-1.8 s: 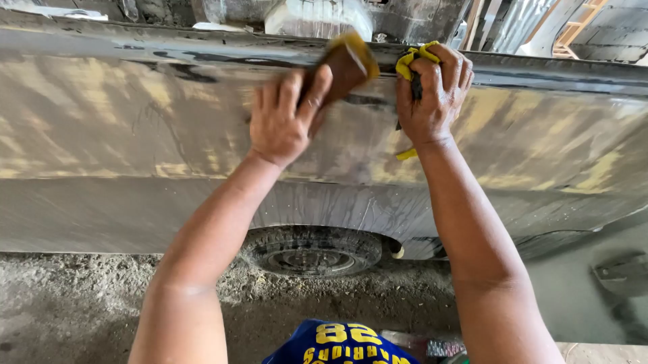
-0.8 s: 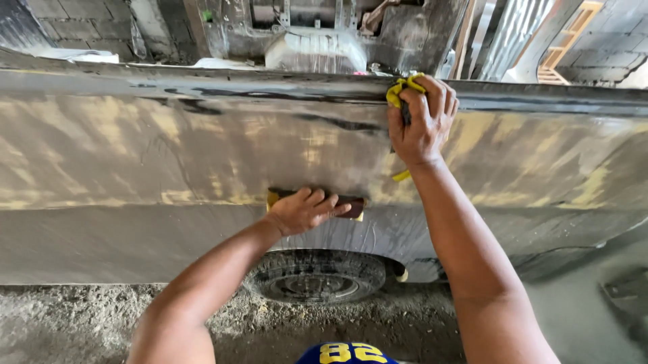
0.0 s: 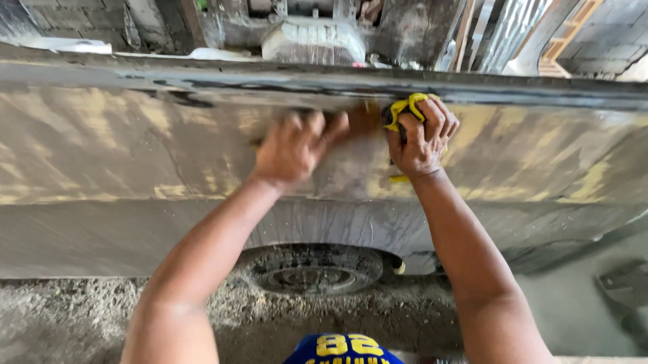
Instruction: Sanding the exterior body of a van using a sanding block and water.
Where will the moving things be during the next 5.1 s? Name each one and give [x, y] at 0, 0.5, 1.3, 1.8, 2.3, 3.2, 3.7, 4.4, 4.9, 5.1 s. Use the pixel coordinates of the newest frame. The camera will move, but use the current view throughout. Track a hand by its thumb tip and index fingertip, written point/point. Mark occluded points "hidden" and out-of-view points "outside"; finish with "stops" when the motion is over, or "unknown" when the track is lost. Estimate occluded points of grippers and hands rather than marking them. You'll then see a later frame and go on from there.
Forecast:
brown and yellow sanding block: [319, 127] [328, 176] [349, 100] [342, 118] [335, 184] [349, 122] [353, 99] [352, 115] [356, 106] [345, 175]
yellow and dark gray wet rag: [404, 117] [409, 124] [430, 125] [428, 125] [433, 122] stops
left hand: [319, 130]/[342, 120] [336, 182]/[358, 178] [352, 117]/[364, 95] [339, 126]/[364, 108] [337, 186]/[371, 189] [354, 129]/[369, 114] [358, 112]/[370, 85] [350, 124]/[369, 106] [356, 114]/[380, 100] [343, 188]/[380, 174]
right hand: [394, 122]/[402, 116] [396, 131]/[409, 124] [422, 128]/[433, 123] stops

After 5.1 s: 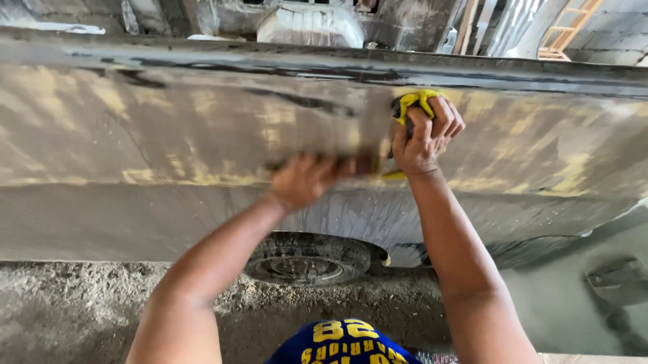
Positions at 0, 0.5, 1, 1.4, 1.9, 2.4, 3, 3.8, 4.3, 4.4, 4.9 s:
brown and yellow sanding block: [324, 166] [318, 184] [319, 157] [344, 186] [362, 135] [362, 181] [357, 201] [385, 211] [385, 221] [391, 221] [407, 154]
yellow and dark gray wet rag: [411, 110] [306, 107] [400, 90] [463, 101] [455, 121] [401, 218] [369, 249] [358, 268] [346, 278] [338, 265] [315, 166]
left hand: [323, 179]/[359, 165] [326, 200]/[348, 185] [341, 174]/[367, 150] [352, 193]/[379, 184] [364, 146]/[389, 130] [358, 183]/[360, 156] [341, 179]/[349, 188] [347, 256]/[351, 254] [342, 267]/[337, 259] [330, 254]/[322, 251] [318, 148]/[303, 147]
right hand: [399, 117]/[411, 110] [283, 109]/[293, 118] [376, 76]/[387, 90] [451, 95]/[467, 89] [444, 115]/[460, 107] [403, 183]/[399, 181] [354, 218]/[353, 209] [379, 218]/[380, 211] [379, 227]/[383, 210] [383, 226]/[387, 208] [386, 167]/[425, 152]

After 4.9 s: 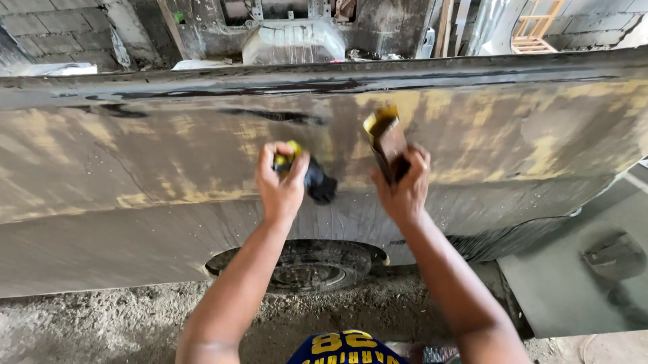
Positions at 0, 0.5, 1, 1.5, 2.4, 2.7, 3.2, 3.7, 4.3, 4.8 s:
brown and yellow sanding block: [393, 154] [372, 171] [365, 191] [361, 200] [428, 114] [394, 160] [395, 155] [376, 188] [386, 174] [376, 186]
yellow and dark gray wet rag: [306, 172] [312, 111] [312, 111] [308, 112] [290, 116] [295, 116] [301, 114] [306, 115] [304, 123] [303, 117]
left hand: [308, 154]/[293, 155] [330, 124]/[315, 101] [323, 122]/[310, 101] [319, 123]/[306, 103] [307, 120]/[287, 103] [318, 117]/[293, 101] [322, 117]/[299, 104] [323, 117]/[306, 105] [318, 121]/[301, 113] [320, 120]/[301, 112]
right hand: [374, 168]/[409, 151] [372, 170]/[369, 163] [363, 191]/[353, 192] [341, 181]/[347, 178] [409, 130]/[430, 104] [390, 172]/[379, 162] [380, 167]/[399, 152] [371, 195]/[368, 188] [385, 184]/[385, 171] [373, 194]/[367, 188]

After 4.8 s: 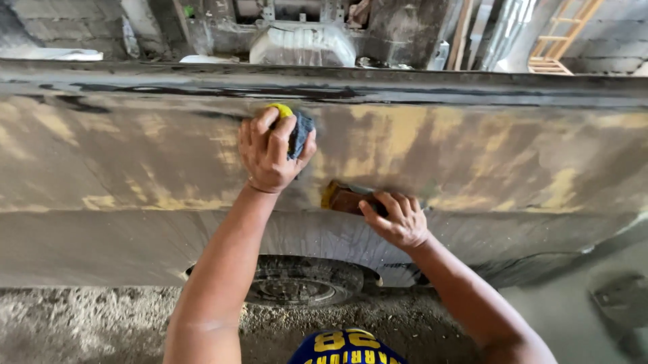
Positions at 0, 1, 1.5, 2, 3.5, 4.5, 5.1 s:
brown and yellow sanding block: [372, 201] [376, 191] [363, 185] [363, 185] [423, 128] [449, 119] [494, 115]
yellow and dark gray wet rag: [294, 125] [292, 125] [301, 125] [300, 131] [289, 133] [282, 136] [289, 138]
left hand: [313, 130]/[291, 121] [307, 125]/[289, 115] [316, 128]/[300, 112] [317, 133]/[304, 119] [304, 134]/[288, 120] [297, 134]/[278, 121] [301, 129]/[284, 119]
right hand: [369, 208]/[361, 203] [374, 182]/[380, 163] [365, 185]/[379, 176] [372, 176]/[382, 176] [408, 134]/[418, 124] [438, 143]/[453, 142] [474, 125]/[495, 118]

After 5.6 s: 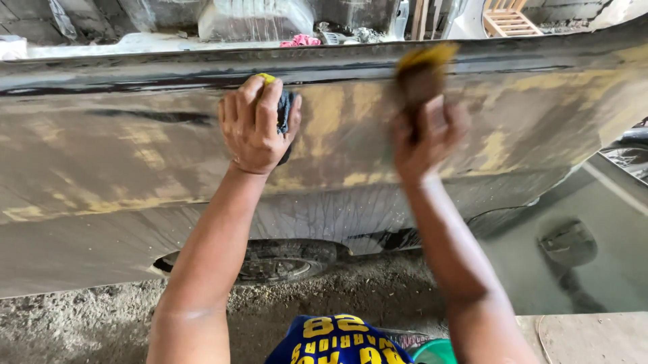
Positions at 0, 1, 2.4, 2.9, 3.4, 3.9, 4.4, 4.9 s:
brown and yellow sanding block: [425, 98] [381, 193] [284, 170] [271, 177] [326, 170] [340, 171] [351, 162] [386, 124]
yellow and dark gray wet rag: [279, 106] [329, 116] [193, 89] [183, 91] [215, 82] [271, 78] [263, 74] [261, 70]
left hand: [297, 92]/[276, 78] [361, 63]/[354, 52] [191, 50]/[174, 55] [179, 55]/[166, 59] [215, 56]/[205, 56] [280, 53]/[267, 56] [270, 47]/[258, 43] [269, 47]/[257, 52]
right hand: [395, 118]/[407, 113] [376, 207]/[380, 189] [267, 165]/[283, 168] [248, 176]/[269, 170] [319, 169]/[323, 166] [342, 171]/[348, 158] [381, 158]/[379, 163] [372, 138]/[384, 122]

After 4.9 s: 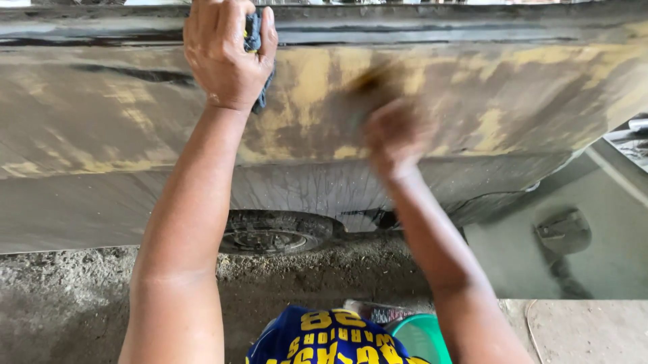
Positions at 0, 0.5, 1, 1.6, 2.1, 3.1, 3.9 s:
brown and yellow sanding block: [388, 105] [442, 66] [452, 53] [440, 52] [439, 57] [438, 106] [437, 181]
yellow and dark gray wet rag: [253, 38] [252, 43] [252, 43] [256, 48] [258, 48] [257, 53] [378, 125]
left hand: [263, 13]/[249, 17] [266, 15]/[248, 23] [264, 18]/[248, 22] [265, 18]/[250, 23] [269, 21]/[254, 25] [265, 31]/[254, 29] [420, 139]/[431, 126]
right hand: [372, 119]/[385, 102] [372, 101]/[373, 104] [418, 72]/[440, 57] [415, 74]/[429, 60] [369, 100]/[383, 83] [434, 110]/[442, 119] [420, 193]/[444, 173]

